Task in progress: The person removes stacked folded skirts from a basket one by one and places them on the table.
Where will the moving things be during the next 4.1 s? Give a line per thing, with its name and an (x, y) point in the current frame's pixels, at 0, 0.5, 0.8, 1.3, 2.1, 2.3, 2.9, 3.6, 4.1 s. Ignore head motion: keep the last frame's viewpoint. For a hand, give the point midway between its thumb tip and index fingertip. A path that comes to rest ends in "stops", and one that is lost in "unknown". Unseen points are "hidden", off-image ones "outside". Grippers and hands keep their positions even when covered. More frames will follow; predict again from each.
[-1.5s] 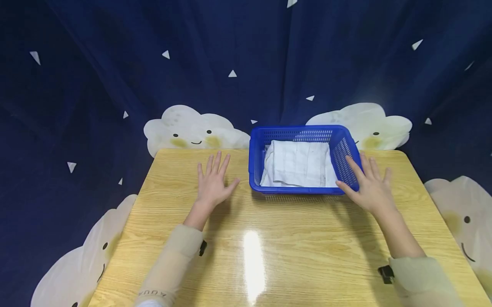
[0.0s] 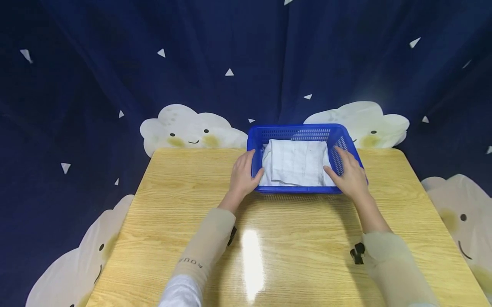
left hand: (261, 159) (267, 154) (269, 153) (273, 151) (273, 154) (273, 155) (273, 156) stops

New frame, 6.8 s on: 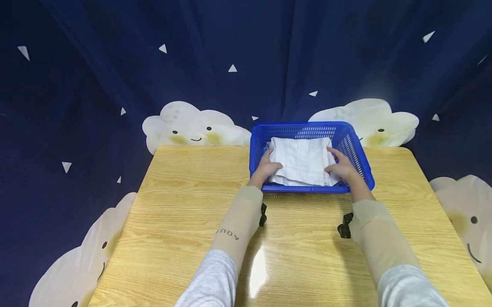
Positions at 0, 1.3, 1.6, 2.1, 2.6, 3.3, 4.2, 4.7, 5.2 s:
white folded skirt: (302, 161) (305, 157) (304, 155) (301, 153) (298, 151) (293, 151) (285, 154) (278, 156) (271, 159)
left hand: (279, 157) (280, 150) (278, 149) (274, 148) (270, 146) (265, 146) (256, 148) (248, 151) (241, 155)
right hand: (329, 157) (333, 152) (333, 150) (330, 147) (328, 144) (324, 143) (314, 146) (308, 148) (302, 153)

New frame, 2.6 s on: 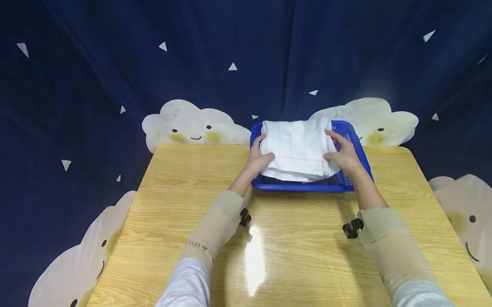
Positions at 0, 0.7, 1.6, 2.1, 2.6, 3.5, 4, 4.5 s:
white folded skirt: (298, 150) (293, 150) (285, 153) (278, 155) (271, 158) (255, 168) (246, 176) (239, 183)
left hand: (270, 145) (265, 145) (256, 147) (248, 150) (241, 153) (225, 163) (216, 171) (209, 178)
right hand: (328, 144) (324, 142) (314, 145) (308, 147) (302, 152) (287, 163) (278, 172) (270, 179)

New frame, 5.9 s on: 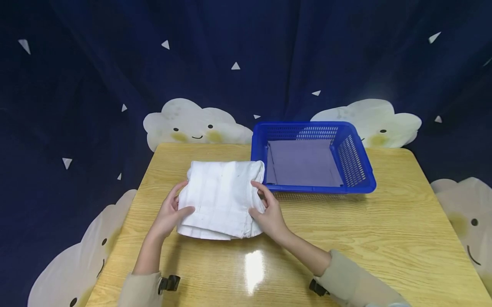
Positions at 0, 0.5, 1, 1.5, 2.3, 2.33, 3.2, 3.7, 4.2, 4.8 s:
white folded skirt: (222, 200) (217, 205) (215, 211) (213, 215) (214, 221) (214, 222) (216, 226) stops
left hand: (193, 195) (189, 201) (187, 207) (187, 211) (189, 218) (189, 218) (192, 220) stops
right hand: (253, 196) (248, 202) (244, 205) (242, 210) (243, 216) (243, 216) (245, 221) (247, 223) stops

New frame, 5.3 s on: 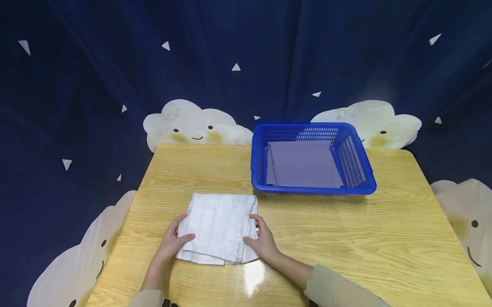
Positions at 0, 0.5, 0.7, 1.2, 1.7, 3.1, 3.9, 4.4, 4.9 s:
left hand: (193, 224) (193, 222) (193, 222) (198, 219) (207, 208) (250, 177) (265, 164) (275, 159) (280, 156)
right hand: (249, 226) (250, 227) (251, 227) (253, 226) (265, 212) (299, 178) (316, 164) (324, 159) (326, 157)

